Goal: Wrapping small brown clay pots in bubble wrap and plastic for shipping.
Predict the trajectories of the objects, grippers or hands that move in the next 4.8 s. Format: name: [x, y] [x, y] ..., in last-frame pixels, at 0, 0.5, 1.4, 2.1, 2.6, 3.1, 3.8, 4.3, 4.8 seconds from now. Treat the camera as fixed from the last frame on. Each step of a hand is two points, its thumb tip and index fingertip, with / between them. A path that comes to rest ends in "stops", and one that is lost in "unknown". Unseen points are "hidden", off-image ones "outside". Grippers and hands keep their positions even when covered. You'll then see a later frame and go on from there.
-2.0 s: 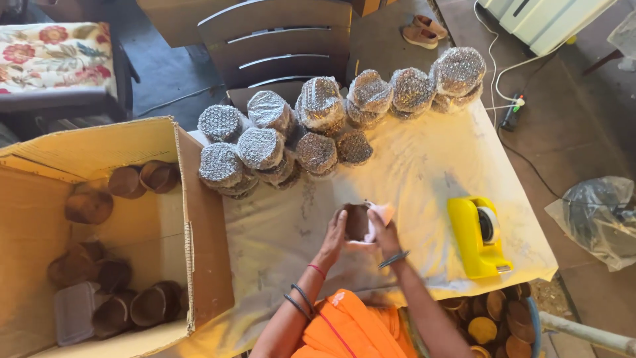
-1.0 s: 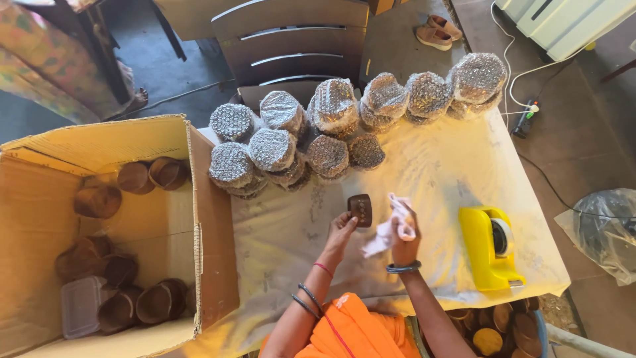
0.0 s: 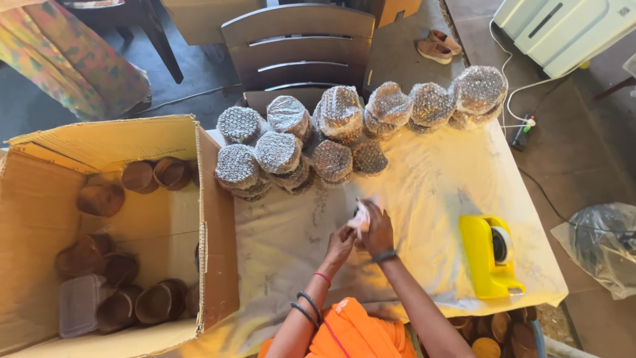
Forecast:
small brown clay pot: [357, 221] [358, 229] [358, 238] [355, 235] [355, 239] [360, 236] [357, 234] [349, 241] [354, 243]
pale pink wiping cloth: [360, 218] [367, 225] [360, 218] [381, 234] [369, 216] [368, 232] [366, 216] [355, 236] [371, 233]
left hand: [357, 231]/[361, 228] [366, 250]/[364, 244] [349, 248]/[359, 245] [333, 217]/[350, 208] [338, 223]/[358, 216] [349, 227]/[360, 215] [345, 224]/[351, 211] [344, 220]/[362, 228] [347, 227]/[361, 225]
right hand: [351, 228]/[363, 201] [365, 221]/[365, 212] [356, 214]/[357, 213] [381, 234]/[376, 229] [392, 211]/[393, 206] [355, 246]/[369, 229] [374, 228]/[359, 233] [361, 248]/[370, 234] [352, 254]/[361, 242]

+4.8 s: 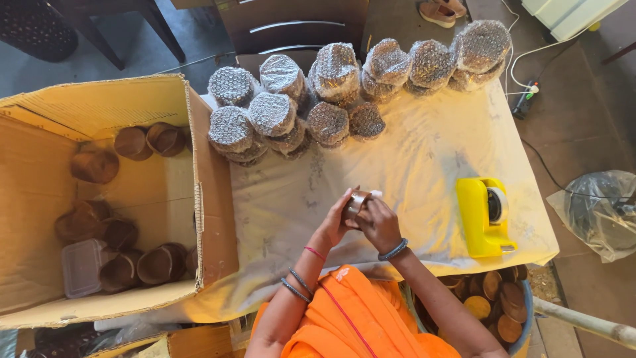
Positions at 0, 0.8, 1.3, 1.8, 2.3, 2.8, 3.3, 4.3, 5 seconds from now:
pale pink wiping cloth: [372, 196] [369, 196] [373, 203] [368, 197] [384, 199] [375, 203] [377, 208] [370, 210] [370, 201]
left hand: [348, 190]/[362, 189] [352, 191]/[354, 173] [350, 191]/[354, 180] [343, 187]/[367, 201] [341, 190]/[353, 181] [347, 193]/[366, 196] [328, 184]/[347, 176] [330, 183]/[350, 189] [349, 199]/[359, 189]
right hand: [352, 216]/[362, 204] [367, 197]/[364, 192] [370, 196]/[364, 194] [363, 209]/[369, 194] [381, 202]/[380, 192] [368, 203]/[378, 194] [373, 215]/[376, 204] [374, 218]/[373, 209] [363, 207]/[364, 201]

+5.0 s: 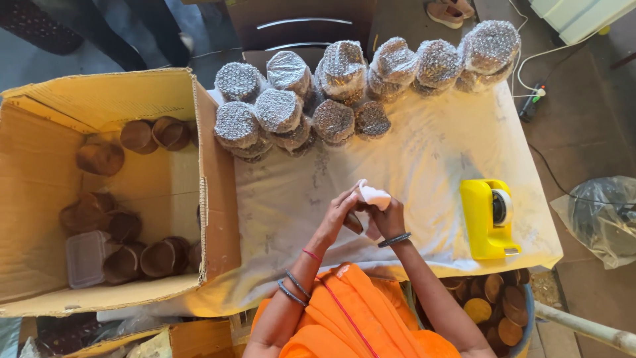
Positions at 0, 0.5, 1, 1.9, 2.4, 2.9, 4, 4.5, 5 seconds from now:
small brown clay pot: [356, 206] [346, 203] [354, 199] [360, 209] [344, 208] [338, 199] [379, 176] stops
pale pink wiping cloth: [374, 198] [368, 197] [361, 214] [370, 199] [352, 201] [374, 208] [415, 218] stops
left hand: [352, 195]/[362, 186] [333, 183]/[353, 186] [351, 193]/[349, 174] [355, 196]/[364, 197] [339, 191]/[349, 187] [325, 187]/[339, 178] [580, 316]/[622, 295] unknown
right hand: [366, 204]/[368, 198] [375, 205]/[380, 191] [361, 212]/[361, 204] [372, 203]/[374, 192] [355, 220]/[348, 197] [366, 216]/[367, 206] [414, 220]/[423, 211] [414, 225]/[433, 204] [455, 243]/[475, 229]

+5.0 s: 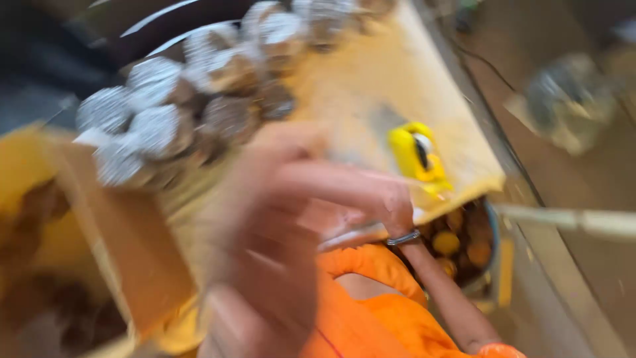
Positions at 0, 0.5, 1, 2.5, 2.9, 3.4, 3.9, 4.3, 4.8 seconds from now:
round brown clay lid: hidden hidden hidden [423, 239] [338, 134] [334, 143] [327, 137] [346, 178] hidden
right hand: [378, 197]/[395, 178] [440, 257]/[440, 255] [419, 247]/[419, 244] [425, 236]/[429, 229] [346, 146]/[342, 136] [344, 194]/[342, 174] [320, 153]/[331, 125] [348, 177]/[353, 167] [422, 243]/[424, 240]

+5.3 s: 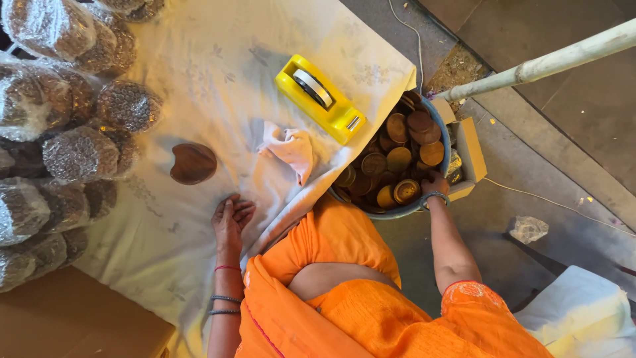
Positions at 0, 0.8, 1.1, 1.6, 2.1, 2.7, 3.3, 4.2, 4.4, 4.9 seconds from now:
pale pink wiping cloth: [288, 150] [288, 150] [288, 150] [288, 150] [294, 147] [263, 190] [235, 184] [246, 161] [233, 180] [238, 182]
round brown clay lid: hidden hidden hidden [270, 182] [239, 191] [229, 201] [212, 173] [219, 180] [213, 183] [194, 195]
left hand: [228, 200]/[237, 197] [231, 203]/[241, 200] [234, 200]/[244, 196] [235, 197]/[252, 187] [208, 195]/[230, 175] [200, 194]/[213, 172] [189, 183]/[208, 162] [189, 182]/[203, 166] [202, 174]/[218, 161] [179, 199]/[199, 193]
right hand: [421, 181]/[428, 171] [408, 173]/[434, 164] [397, 170]/[405, 169] [282, 179]/[277, 175] [282, 176]/[266, 160] [244, 211]/[230, 207] [211, 210]/[197, 207] [209, 178]/[206, 166] [200, 206]/[191, 192] [186, 187]/[176, 173]

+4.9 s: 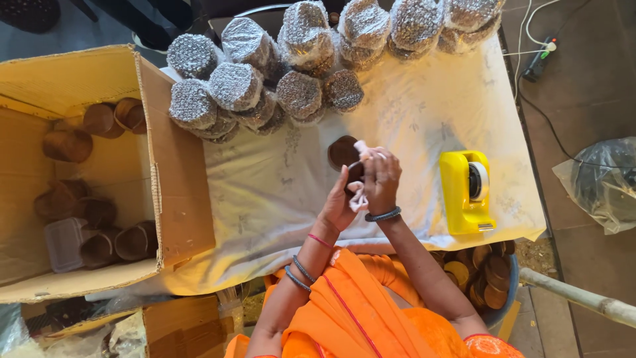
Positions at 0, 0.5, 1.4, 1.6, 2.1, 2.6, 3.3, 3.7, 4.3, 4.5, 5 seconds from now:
pale pink wiping cloth: [359, 189] [373, 198] [339, 181] [348, 169] [349, 172] [349, 177] [354, 191] [366, 197] [392, 204] [392, 206] [410, 195]
round brown clay lid: [356, 173] [350, 180] [346, 190] [345, 193] [343, 190] [337, 180] [346, 177] [350, 166] [355, 151] [352, 151] [349, 154]
left hand: [341, 167]/[363, 175] [337, 165]/[352, 163] [329, 166]/[352, 155] [333, 168]/[351, 155] [331, 168]/[348, 153] [324, 163]/[339, 146] [334, 162]/[342, 161] [342, 167]/[344, 165] [367, 165]/[349, 126] [362, 166]/[338, 132] [324, 203]/[318, 190]
right hand: [363, 164]/[365, 151] [384, 187]/[383, 180] [344, 194]/[340, 188] [356, 181]/[350, 170] [354, 185]/[350, 174] [354, 186]/[350, 174] [361, 181]/[354, 178] [371, 183]/[369, 176] [396, 202]/[404, 190] [396, 203]/[403, 191] [413, 181]/[416, 163]

